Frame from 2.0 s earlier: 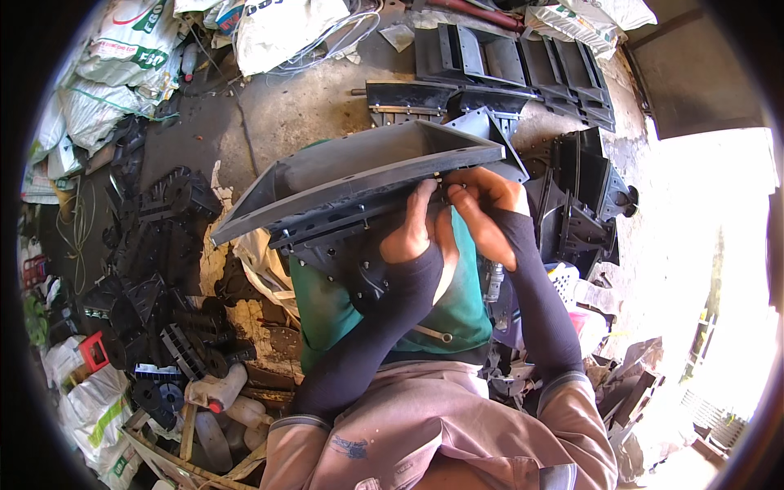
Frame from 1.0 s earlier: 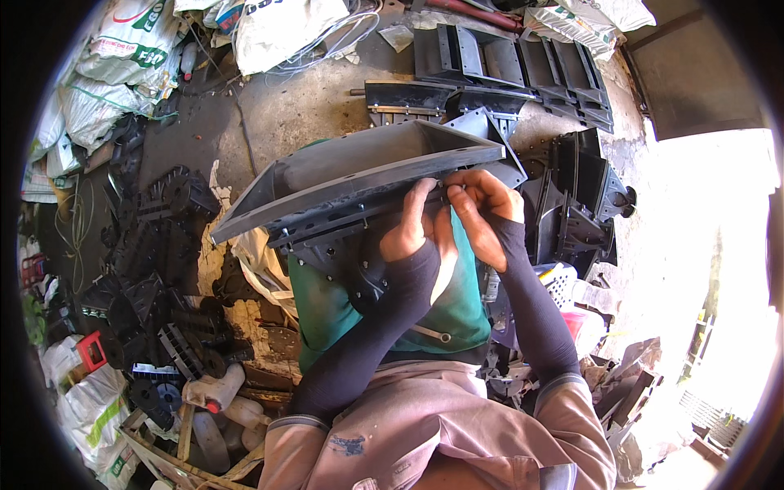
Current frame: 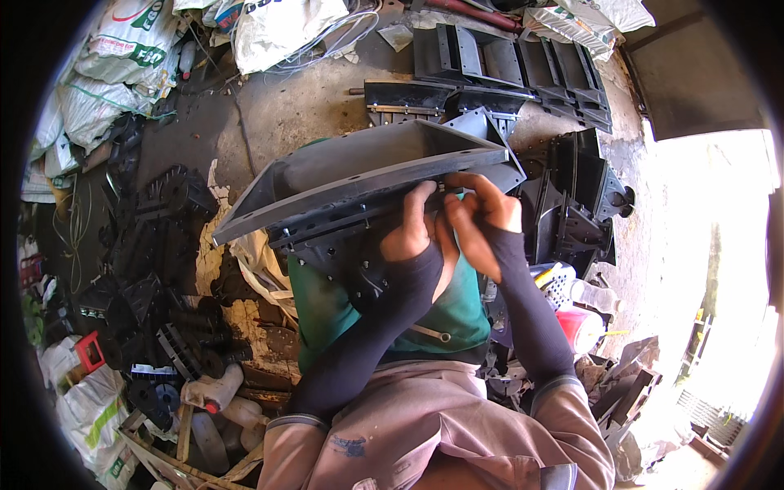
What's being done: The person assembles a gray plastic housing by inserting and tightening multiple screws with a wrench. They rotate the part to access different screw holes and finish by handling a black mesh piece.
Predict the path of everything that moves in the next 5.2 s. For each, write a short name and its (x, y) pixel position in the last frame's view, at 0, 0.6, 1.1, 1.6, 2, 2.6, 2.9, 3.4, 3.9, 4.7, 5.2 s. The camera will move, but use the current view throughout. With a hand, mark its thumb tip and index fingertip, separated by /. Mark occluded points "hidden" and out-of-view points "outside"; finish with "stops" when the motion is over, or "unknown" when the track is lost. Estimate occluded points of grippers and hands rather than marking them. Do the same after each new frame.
left hand: (444, 212)/(430, 184) (427, 241)/(417, 207) (311, 286)/(342, 265) (297, 269)/(276, 241) (309, 251)/(287, 225) (312, 254)/(295, 224) (311, 254)/(291, 227) (307, 259)/(289, 230) (305, 256)/(285, 228) (292, 273)/(338, 272) (380, 235)/(356, 201)
right hand: (459, 206)/(454, 197) (451, 247)/(448, 232) (362, 310)/(352, 305) (325, 249)/(325, 236) (304, 228)/(311, 219) (320, 245)/(315, 223) (315, 247)/(309, 225) (309, 256)/(306, 236) (299, 276)/(292, 254) (356, 336)/(344, 326) (382, 202)/(387, 195)

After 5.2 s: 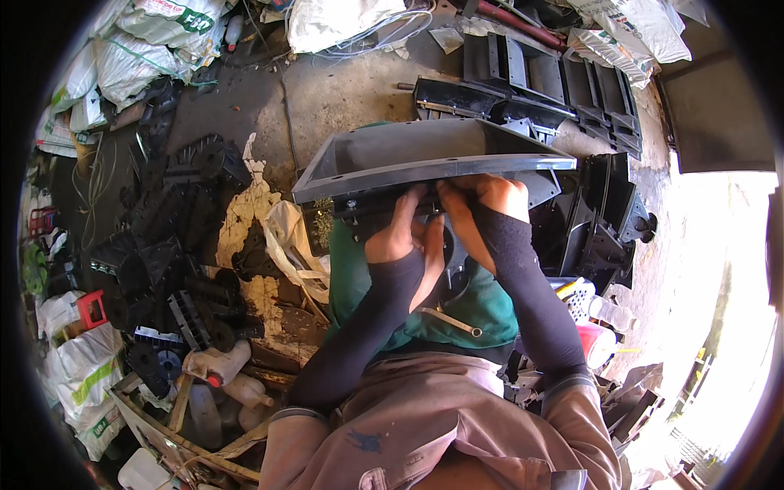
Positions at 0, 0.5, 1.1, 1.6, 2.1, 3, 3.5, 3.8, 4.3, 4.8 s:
gray plastic horn housing: (431, 171) (429, 173) (428, 174) (429, 173) (429, 173) (428, 172) (429, 172) (432, 174) (430, 176) (430, 190)
left hand: (436, 221)/(419, 185) (435, 219)/(427, 182) (429, 222)/(418, 189) (428, 221)/(422, 188) (426, 220)/(421, 190) (425, 219)/(415, 189) (429, 228)/(411, 195) (428, 225)/(416, 193) (415, 216)/(419, 191) (416, 218)/(424, 206)
right hand: (445, 189)/(448, 183) (454, 204)/(447, 189) (449, 206)/(448, 189) (445, 210)/(443, 192) (445, 212)/(444, 192) (444, 221)/(443, 191) (438, 218)/(438, 198) (449, 228)/(445, 209) (455, 225)/(457, 192) (451, 223)/(465, 196)

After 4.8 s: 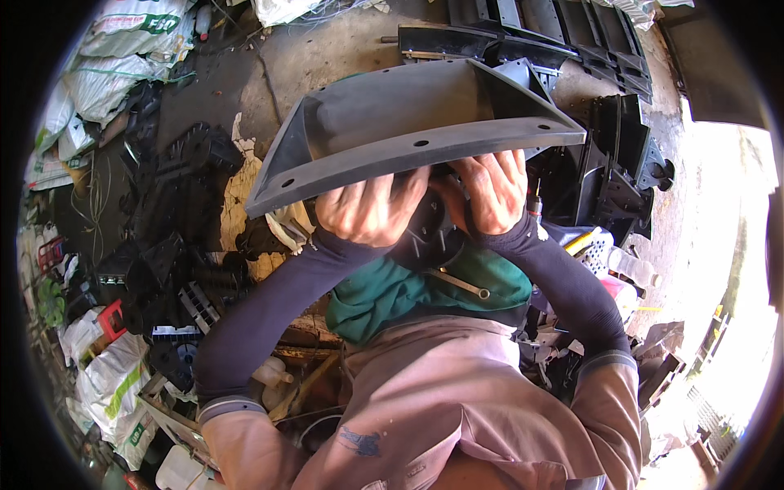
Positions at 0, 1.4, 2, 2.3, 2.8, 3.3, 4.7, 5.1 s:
gray plastic horn housing: (410, 141) (409, 145) (404, 139) (411, 137) (411, 144) (420, 162) (457, 218) (445, 205)
left hand: (400, 174)/(407, 159) (390, 182)/(397, 162) (342, 216)/(320, 182) (318, 219)/(286, 199) (302, 193)/(316, 180) (307, 214)/(302, 189) (316, 307)/(287, 267) (331, 312)/(295, 274)
right hand: (442, 176)/(451, 143) (440, 192)/(427, 163) (480, 166)/(514, 132) (495, 176)/(520, 141) (468, 225)/(477, 195) (530, 173)/(518, 156) (545, 212)/(538, 196) (544, 208)/(537, 192)

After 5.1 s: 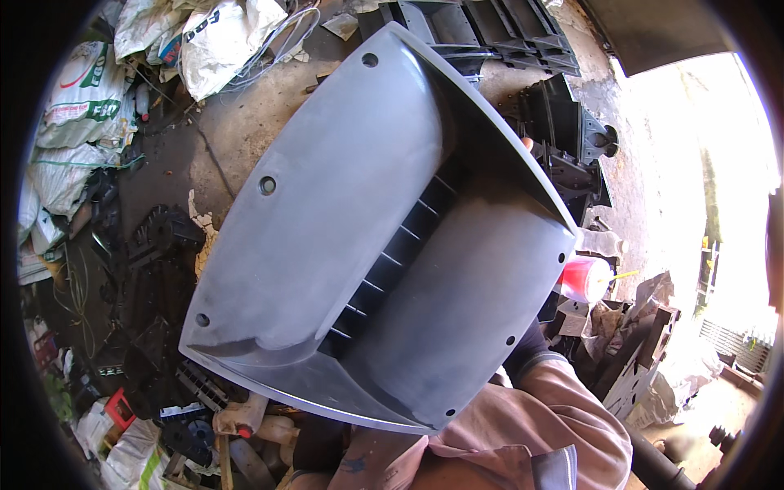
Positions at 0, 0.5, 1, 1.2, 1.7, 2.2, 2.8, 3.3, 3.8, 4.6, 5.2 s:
gray plastic horn housing: (386, 245) (375, 245) (401, 244) (389, 250) (371, 255) (359, 241) (357, 203) (348, 201) (347, 203) (346, 190) (345, 190)
metal combination wrench: (426, 312) (426, 312) (426, 312) (426, 312) (426, 312) (426, 312) (426, 312) (426, 312) (433, 312) (425, 189) (418, 211)
left hand: (307, 366)/(269, 339) (322, 369)/(278, 345) (356, 361)/(313, 332) (354, 360)/(313, 333) (305, 346)/(272, 321) (245, 306)/(235, 282) (274, 268)/(267, 248) (270, 246)/(261, 216) (339, 256)/(306, 236) (355, 229)/(334, 210) (350, 228)/(333, 211)
right hand: (485, 218)/(476, 204) (485, 216)/(477, 202) (482, 212)/(473, 198) (482, 212)/(474, 198) (479, 210)/(470, 195) (468, 192)/(460, 179) (460, 175)/(452, 157) (445, 190)/(443, 175) (456, 321)/(455, 315) (503, 177)/(474, 170) (426, 212)/(404, 204)

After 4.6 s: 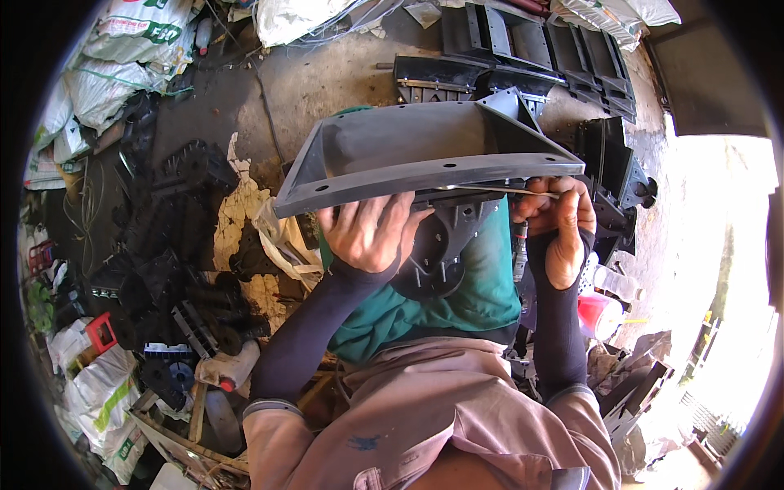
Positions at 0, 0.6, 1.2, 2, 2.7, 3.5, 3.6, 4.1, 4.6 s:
metal combination wrench: (502, 190) (501, 207) (505, 194) (428, 260) (499, 198) (498, 198) (501, 203) (463, 248) (509, 189)
left hand: (424, 209)/(410, 185) (420, 207)/(409, 186) (425, 206)/(410, 188) (419, 212)/(400, 204) (418, 208)/(400, 205) (419, 208)/(400, 206) (419, 208)/(401, 206) (412, 209)/(394, 209) (421, 209)/(400, 209)
right hand: (575, 199)/(550, 185) (517, 210)/(488, 198) (540, 201)/(516, 185) (417, 257)/(418, 235) (514, 183)/(479, 191) (530, 188)/(490, 191) (509, 192)/(475, 193) (443, 224)/(439, 218) (538, 186)/(502, 174)

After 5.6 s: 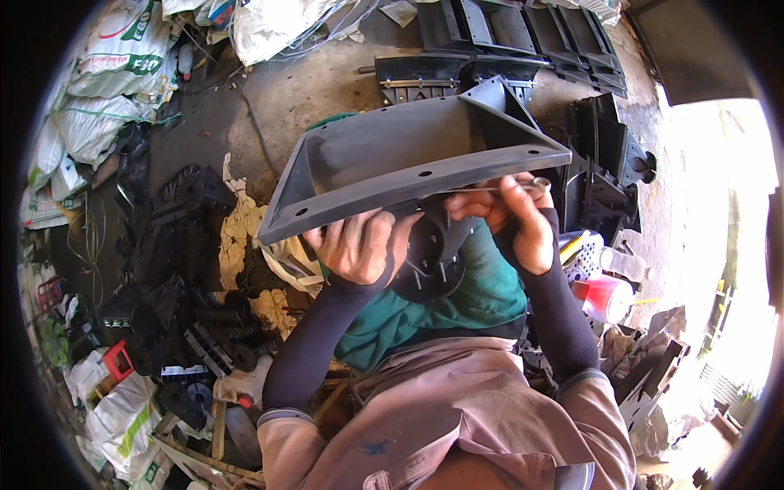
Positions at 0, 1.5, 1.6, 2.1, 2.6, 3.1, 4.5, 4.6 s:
metal combination wrench: (490, 189) (567, 187) (549, 176) (559, 187) (524, 235) (534, 234) (526, 227) (549, 232)
left hand: (412, 209)/(389, 221) (485, 190)/(465, 174) (487, 190)/(466, 174) (486, 192)/(469, 174) (483, 192)/(468, 173) (485, 188)/(465, 175) (478, 188)/(474, 168) (481, 197)/(475, 174)
right hand: (511, 179)/(477, 186) (603, 187)/(567, 183) (578, 163)/(551, 171) (570, 186)/(530, 195) (510, 228)/(505, 221) (510, 222)/(509, 215) (500, 214)/(503, 206) (522, 210)/(520, 201)

